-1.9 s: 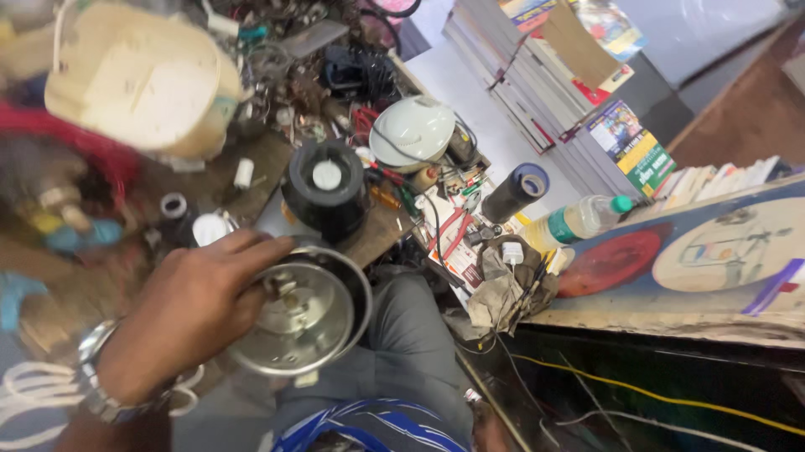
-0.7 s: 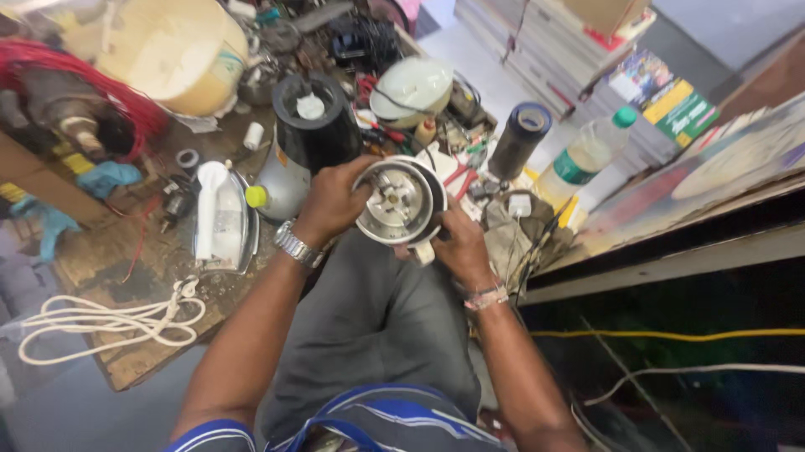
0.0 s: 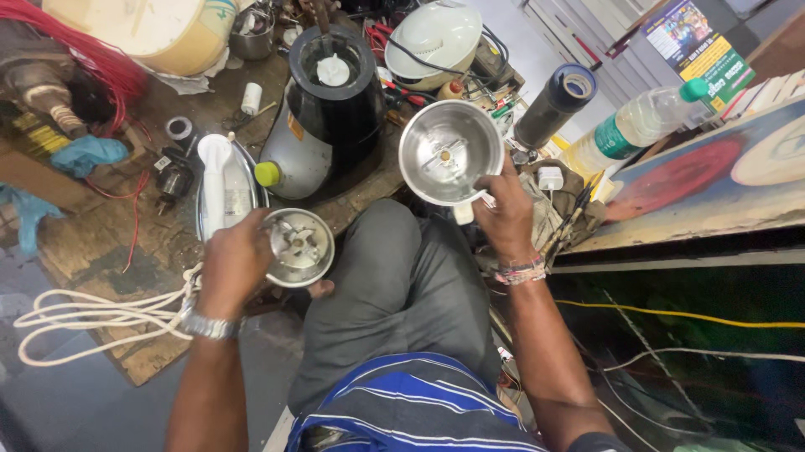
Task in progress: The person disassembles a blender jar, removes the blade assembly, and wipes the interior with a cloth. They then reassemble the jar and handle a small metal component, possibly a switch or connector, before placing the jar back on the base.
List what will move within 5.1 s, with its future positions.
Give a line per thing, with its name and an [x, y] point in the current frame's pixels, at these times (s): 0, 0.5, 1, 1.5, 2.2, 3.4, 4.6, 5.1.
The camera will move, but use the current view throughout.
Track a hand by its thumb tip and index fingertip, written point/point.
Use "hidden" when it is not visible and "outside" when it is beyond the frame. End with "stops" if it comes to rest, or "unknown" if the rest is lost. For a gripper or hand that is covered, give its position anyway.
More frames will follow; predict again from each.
large steel blender jar with cream handle: [450, 153] [459, 120] [465, 56] outside outside outside outside outside
small steel grinder jar: [296, 247] [283, 232] [277, 226] stops
cross-shaped steel blade assembly: [444, 156] hidden hidden hidden [319, 21] stops
left hand: [266, 228]/[269, 207] [254, 216]/[262, 204] [251, 220]/[247, 199] [269, 189]/[250, 159] [348, 126]/[263, 41] [282, 160]/[257, 152] [270, 171]/[259, 156] [273, 171]/[259, 157]
right hand: [476, 194]/[482, 184] [491, 154]/[498, 149] [502, 90]/[473, 87] [363, 10]/outside [369, 44]/[340, 24] [338, 52]/outside [334, 50]/outside [333, 48]/outside

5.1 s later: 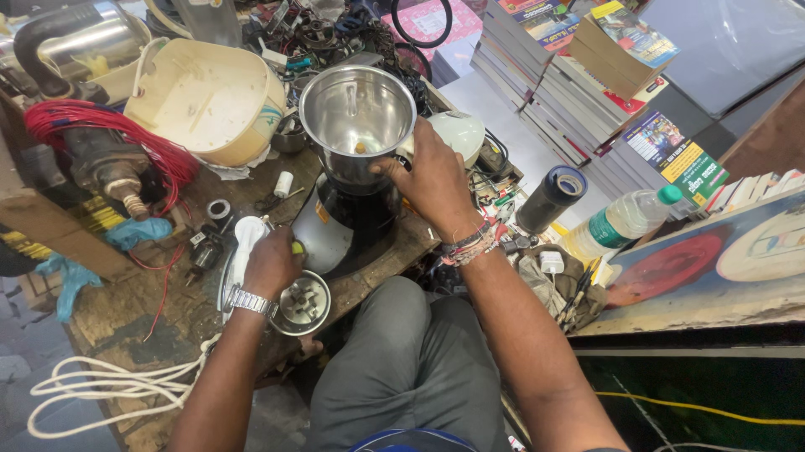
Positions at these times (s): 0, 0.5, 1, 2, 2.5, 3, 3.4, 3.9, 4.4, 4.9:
large steel blender jar with cream handle: [357, 124] [357, 125] [358, 127] [448, 259] [455, 268] [396, 290] [387, 299] [379, 303] stops
round cream plastic coupler: hidden hidden hidden hidden hidden [438, 269] [413, 288] [403, 295] [396, 306] hidden
cross-shaped steel blade assembly: [361, 146] [359, 148] [359, 147] [437, 252] [450, 259] hidden hidden hidden hidden hidden
left hand: [303, 253]/[292, 241] [303, 251]/[287, 239] [331, 270]/[321, 253] [426, 308]/[413, 290] [436, 317]/[426, 291] [401, 291]/[405, 268] [406, 306]/[408, 264] [396, 302]/[398, 267] [390, 297]/[401, 273] [365, 309]/[376, 295]
right hand: [370, 167]/[411, 118] [392, 175]/[409, 122] [409, 150]/[412, 120] [501, 271]/[540, 242] [463, 261]/[455, 236] [438, 300]/[479, 235] [403, 326]/[462, 252] [394, 337]/[451, 256] [390, 347]/[444, 265] [438, 315]/[436, 281]

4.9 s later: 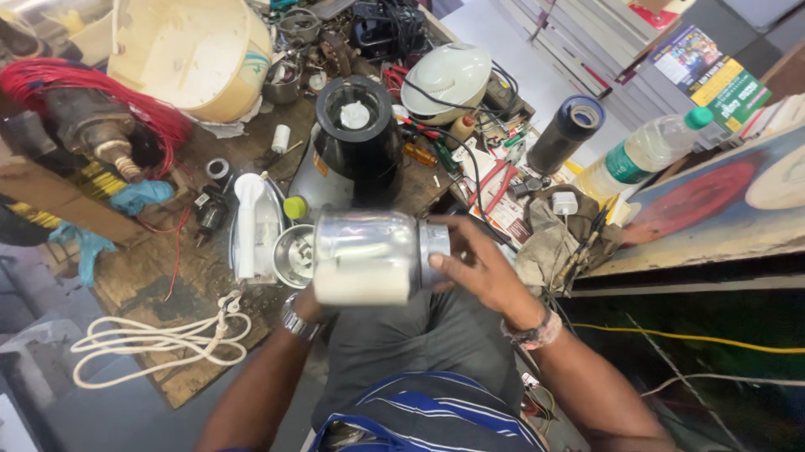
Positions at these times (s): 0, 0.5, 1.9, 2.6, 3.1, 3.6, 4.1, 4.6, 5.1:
large steel blender jar with cream handle: [375, 256] [353, 273] [370, 289] [378, 329] [374, 331] [378, 333] [379, 277] [368, 268] [367, 263]
round cream plastic coupler: hidden hidden hidden hidden hidden hidden [423, 264] [381, 262] [382, 256]
left hand: [368, 259]/[379, 245] [349, 275]/[362, 257] [366, 296]/[379, 281] [393, 332]/[402, 322] [393, 336]/[401, 324] [391, 337]/[399, 325] [374, 271]/[380, 254] [391, 253]/[397, 234] [392, 251]/[398, 232]
right hand: [437, 260]/[436, 226] [435, 290]/[428, 261] [433, 271]/[435, 272] [436, 308]/[422, 302] [432, 311]/[433, 311] [429, 309]/[422, 315] [410, 299]/[422, 233] [396, 299]/[395, 254] [397, 297]/[397, 238]

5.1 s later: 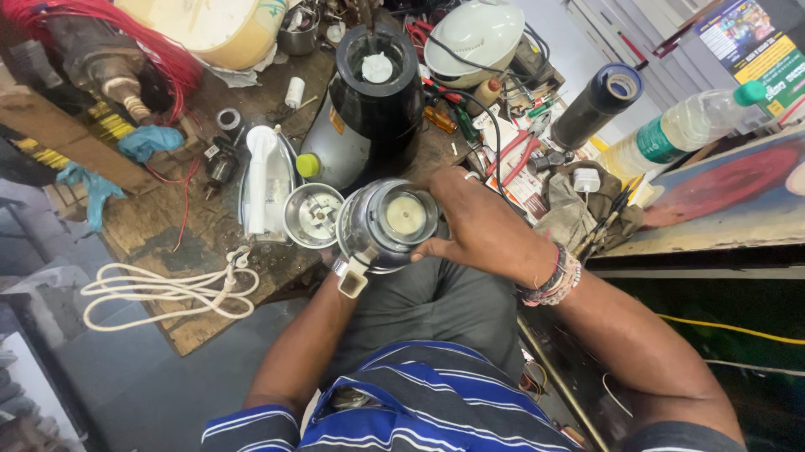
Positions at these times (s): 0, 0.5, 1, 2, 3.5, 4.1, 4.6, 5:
large steel blender jar with cream handle: [385, 223] [385, 224] [386, 221] [367, 218] [407, 227] [552, 171] [476, 199] [450, 205]
round cream plastic coupler: [405, 215] [404, 223] [414, 195] [431, 156] stops
cross-shaped steel blade assembly: hidden hidden hidden hidden hidden [325, 197] [209, 205] [210, 220]
left hand: [409, 214]/[416, 195] [411, 215]/[417, 195] [407, 211]/[413, 192] [386, 207]/[386, 188] [430, 219]/[431, 200] [319, 206]/[305, 193] [206, 204]/[185, 203] [218, 241]/[196, 223]
right hand: [417, 259]/[421, 197] [416, 256]/[432, 204] [428, 207]/[431, 180] [463, 141]/[464, 123] [449, 247]/[494, 114] [581, 209]/[723, 76] [487, 222]/[602, 120] [451, 224]/[542, 127]

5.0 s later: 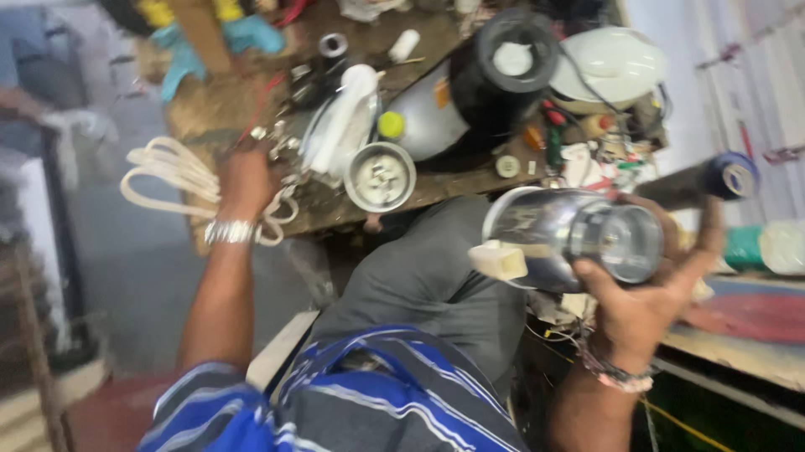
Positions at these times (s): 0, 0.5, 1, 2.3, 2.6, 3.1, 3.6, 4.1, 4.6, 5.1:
large steel blender jar with cream handle: [569, 239] [506, 232] [512, 220] [488, 211] [485, 214] [504, 214] [518, 210] [523, 212] [518, 211] [507, 205]
white oval plastic appliance: [606, 65] [606, 65] [606, 65] [606, 65] [606, 65] [613, 62] [612, 60] [622, 53] [611, 69] [611, 69]
left hand: [289, 165]/[277, 139] [515, 265]/[544, 183] [497, 235]/[516, 178] [500, 254]/[528, 194] [505, 260]/[531, 202] [513, 259]/[548, 203] [521, 255]/[556, 200] [519, 254]/[555, 200] [517, 252]/[553, 199] [507, 253]/[540, 201]
right hand: [571, 260]/[709, 203] [482, 261]/[529, 188] [577, 197]/[587, 175] [567, 119]/[571, 116] [555, 124]/[561, 119] [571, 105]/[615, 34] [586, 88]/[603, 24] [583, 41]/[602, 28] [543, 32]/[546, 39] [535, 30]/[539, 28]

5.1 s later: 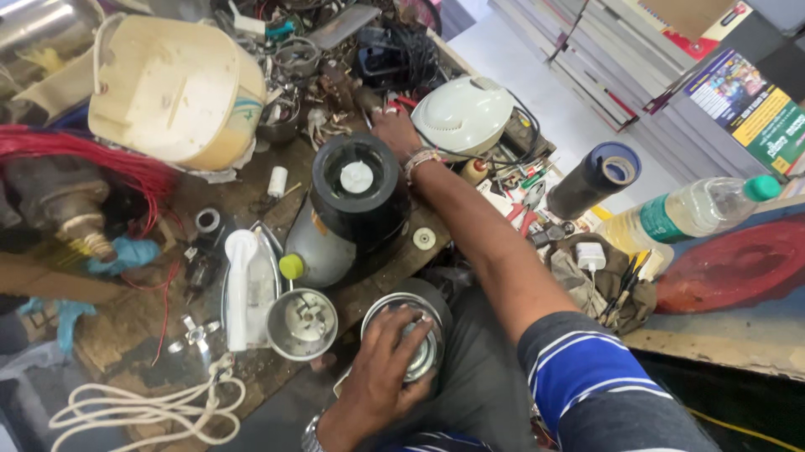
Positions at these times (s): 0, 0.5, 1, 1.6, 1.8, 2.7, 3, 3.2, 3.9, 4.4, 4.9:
large steel blender jar with cream handle: [402, 336] [393, 362] [345, 310] [370, 337] [378, 353] [365, 342] [362, 331] [359, 329] [303, 299] [291, 323] [278, 354]
T-handle socket wrench: hidden [387, 97] [549, 357] outside outside [417, 391] [405, 429] [400, 401] [329, 310] [311, 330] [299, 355]
left hand: [428, 381]/[427, 323] [418, 365]/[391, 318] [252, 272]/[276, 263] [286, 303]/[322, 294] [299, 307]/[327, 300] [279, 298]/[314, 288] [275, 284]/[309, 277] [277, 286]/[314, 274] [225, 276]/[250, 253] [207, 296]/[250, 260] [194, 337]/[240, 303]
right hand: [367, 137]/[372, 132] [391, 105]/[402, 103] [582, 372]/[585, 348] outside outside [428, 437]/[430, 417] outside/[438, 421] [412, 420]/[426, 420] [483, 388]/[481, 378] [468, 402]/[468, 395] [429, 262]/[424, 254]

